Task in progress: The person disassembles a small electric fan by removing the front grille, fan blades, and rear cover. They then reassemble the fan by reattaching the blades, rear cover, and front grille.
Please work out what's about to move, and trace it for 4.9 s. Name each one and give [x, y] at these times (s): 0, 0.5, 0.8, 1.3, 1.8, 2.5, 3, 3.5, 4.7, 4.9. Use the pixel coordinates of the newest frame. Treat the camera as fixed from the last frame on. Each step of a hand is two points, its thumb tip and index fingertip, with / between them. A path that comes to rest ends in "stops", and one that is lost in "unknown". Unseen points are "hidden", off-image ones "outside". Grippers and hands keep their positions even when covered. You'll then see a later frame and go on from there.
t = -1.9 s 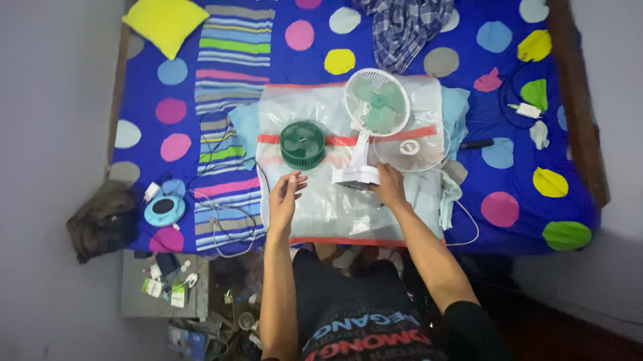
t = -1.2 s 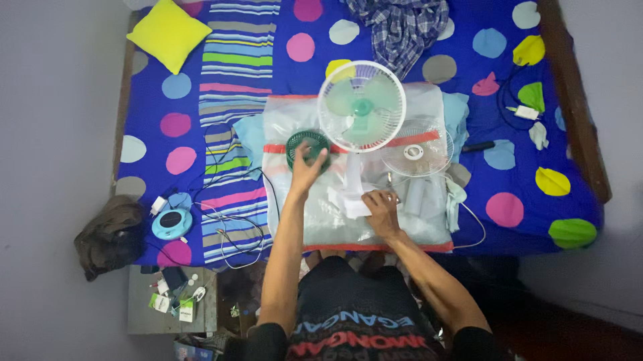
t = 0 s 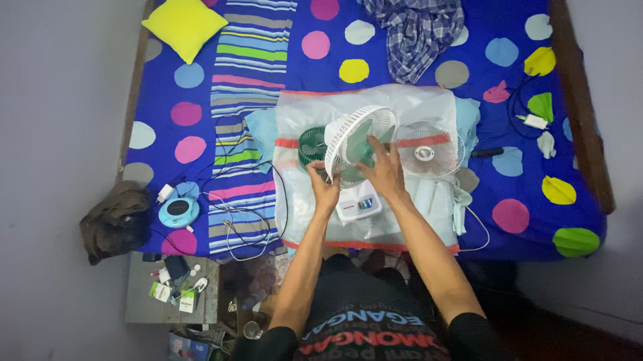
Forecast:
white desk fan body with rear grille: [356, 162] [362, 161] [366, 162] [373, 155] [368, 161] [349, 155] [362, 150] [366, 150] [356, 148] [360, 147]
translucent green three-blade propeller: [368, 143] [371, 149] [375, 148] [378, 142] [372, 145] [397, 160] [419, 163] [397, 190] [399, 184] [415, 178]
left hand: [338, 170]/[323, 163] [346, 159]/[331, 131] [352, 151]/[352, 116] [352, 144]/[347, 115] [355, 135]/[364, 108] [344, 137]/[330, 103] [336, 143]/[334, 108] [338, 144]/[332, 116] [370, 179]/[369, 156] [369, 202]/[383, 186]
right hand: [357, 167]/[370, 137] [362, 155]/[375, 140] [364, 157]/[377, 141] [363, 152]/[383, 141] [359, 157]/[375, 145] [385, 161]/[402, 153] [403, 167]/[411, 160] [383, 186]/[407, 183] [387, 188]/[399, 180] [402, 186]/[426, 165]

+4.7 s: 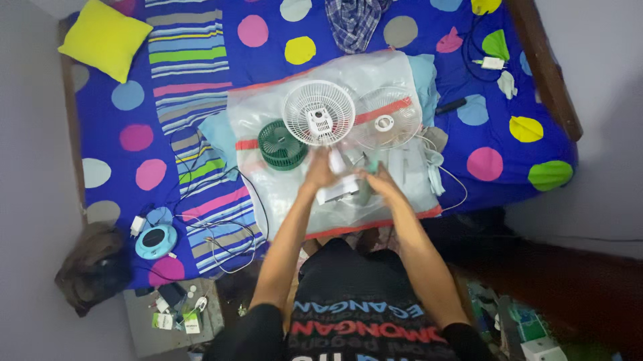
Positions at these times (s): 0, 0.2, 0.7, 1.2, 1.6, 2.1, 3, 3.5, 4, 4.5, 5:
white desk fan body with rear grille: [325, 135] [328, 134] [323, 136] [317, 149] stops
translucent green three-blade propeller: [371, 166] [383, 159] [361, 160] [355, 159] [333, 153] [325, 159] [198, 277] outside outside outside outside
left hand: [341, 166]/[337, 143] [343, 189]/[355, 171] [341, 201]/[338, 172] [328, 165]/[326, 160] [305, 164]/[306, 163] [293, 174]/[297, 173] [178, 302]/[176, 297] outside outside outside outside
right hand: [358, 173]/[371, 162] [371, 170]/[392, 145] [366, 167]/[374, 159] [366, 170]/[369, 165] [404, 172]/[407, 171] [388, 172]/[389, 178] [214, 257]/[216, 256] [117, 327]/[119, 322] outside outside outside

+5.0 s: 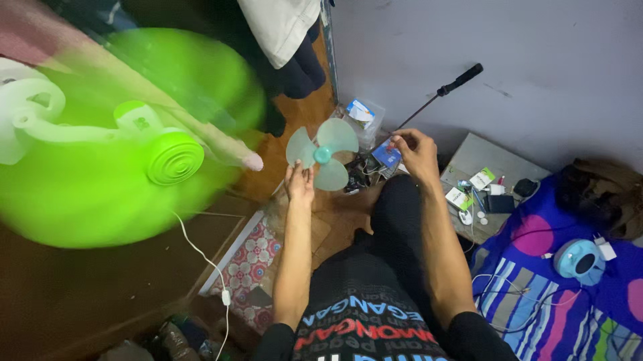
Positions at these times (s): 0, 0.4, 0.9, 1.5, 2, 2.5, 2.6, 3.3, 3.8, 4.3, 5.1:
translucent green three-blade propeller: [323, 155] [319, 151] [321, 149] [318, 149] [312, 148] [356, 153] [380, 160] [496, 286] [505, 291] [515, 309] outside
blue and white tissue pack: [360, 112] [360, 112] [360, 112] [360, 112] [350, 155] [419, 161] [458, 172] outside outside stops
white tissue sheet: hidden hidden hidden hidden hidden hidden hidden [506, 360] outside outside outside
left hand: [298, 160]/[296, 156] [295, 159]/[295, 155] [295, 158]/[295, 154] [293, 159]/[293, 156] [290, 161]/[287, 157] [333, 155]/[332, 150] [355, 160]/[351, 152] [477, 264]/[478, 256] [487, 267]/[487, 260] [502, 280]/[502, 273] outside
right hand: [396, 137]/[395, 134] [395, 135]/[393, 133] [397, 137]/[396, 134] [401, 141]/[400, 138] [362, 165]/[373, 130] [419, 182]/[451, 156] [450, 191]/[503, 175] [497, 359]/outside outside outside outside

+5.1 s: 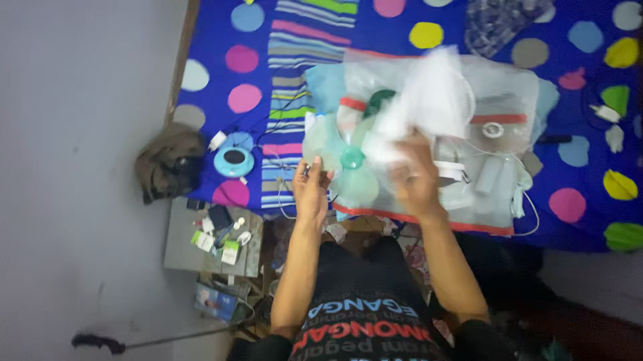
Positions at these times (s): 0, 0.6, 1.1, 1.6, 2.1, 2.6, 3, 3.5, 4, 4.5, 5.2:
translucent green three-blade propeller: [352, 157] [456, 133] [463, 118] [476, 114] [484, 112] [488, 96] [488, 90] [471, 96] [468, 87] [448, 102] [464, 104]
white tissue sheet: [417, 105] [488, 142] [526, 106] [539, 86] [512, 105] [537, 74] [596, 81] [529, 80] [513, 61] [537, 108] [523, 107]
left hand: [318, 159]/[317, 156] [433, 118]/[434, 115] [431, 108]/[432, 107] [446, 102]/[445, 101] [480, 111]/[461, 91] [482, 103]/[469, 89] [479, 99]/[476, 93] [467, 102]/[460, 108] [461, 94]/[458, 98] [443, 104]/[442, 111] [460, 111]/[456, 109]
right hand: [396, 162]/[402, 140] [494, 129]/[497, 119] [531, 107]/[532, 102] [553, 86]/[550, 83] [507, 102]/[512, 90] [542, 73]/[551, 61] [587, 81]/[606, 67] [519, 104]/[516, 89] [516, 87]/[513, 62] [546, 112]/[551, 102] [549, 82]/[516, 72]

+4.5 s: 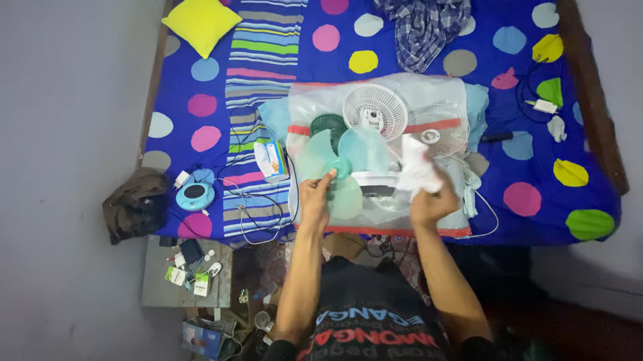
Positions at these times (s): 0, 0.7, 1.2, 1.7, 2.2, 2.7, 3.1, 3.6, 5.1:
translucent green three-blade propeller: [340, 167] [350, 171] [345, 165] [345, 163] [346, 169] [333, 168] [351, 177] [344, 172] [342, 161]
white tissue sheet: [417, 168] [393, 176] [417, 142] [416, 177] [389, 166] [401, 175] [378, 155] [409, 133] [359, 188]
left hand: [335, 170]/[337, 176] [347, 179]/[345, 176] [338, 173]/[337, 173] [339, 170]/[339, 169] [342, 176]/[340, 174] [329, 174]/[327, 171] [347, 184]/[344, 184] [339, 176]/[339, 177] [334, 168]/[329, 161]
right hand: [427, 171]/[426, 163] [408, 152]/[382, 143] [406, 144]/[411, 127] [412, 173]/[426, 153] [390, 166]/[391, 153] [401, 170]/[402, 162] [381, 158]/[374, 142] [421, 123]/[408, 121] [371, 200]/[355, 190]

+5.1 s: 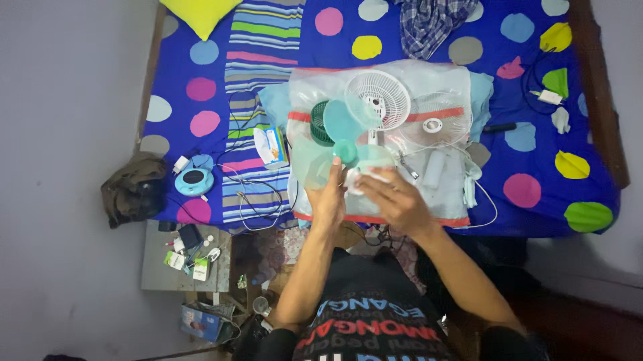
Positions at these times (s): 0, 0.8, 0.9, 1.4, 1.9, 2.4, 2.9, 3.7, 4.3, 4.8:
translucent green three-blade propeller: [345, 151] [332, 156] [329, 156] [336, 154] [329, 155] [328, 155] [328, 154] [327, 155] [335, 153] [344, 151]
white tissue sheet: [362, 179] [378, 191] [385, 179] [375, 141] [392, 145] [381, 168] [374, 164] [419, 174] [358, 188] [363, 163]
left hand: [336, 159]/[331, 152] [325, 166]/[321, 160] [324, 166]/[320, 159] [331, 167]/[324, 150] [325, 168]/[321, 156] [321, 167]/[317, 157] [319, 165]/[317, 152] [319, 166]/[315, 156] [327, 166]/[323, 153] [335, 164]/[331, 151]
right hand: [374, 192]/[358, 181] [385, 197]/[377, 189] [390, 192]/[383, 181] [383, 180]/[376, 146] [403, 156]/[400, 136] [391, 179]/[382, 164] [391, 180]/[374, 157] [423, 178]/[427, 157] [366, 214]/[345, 193] [371, 182]/[358, 164]

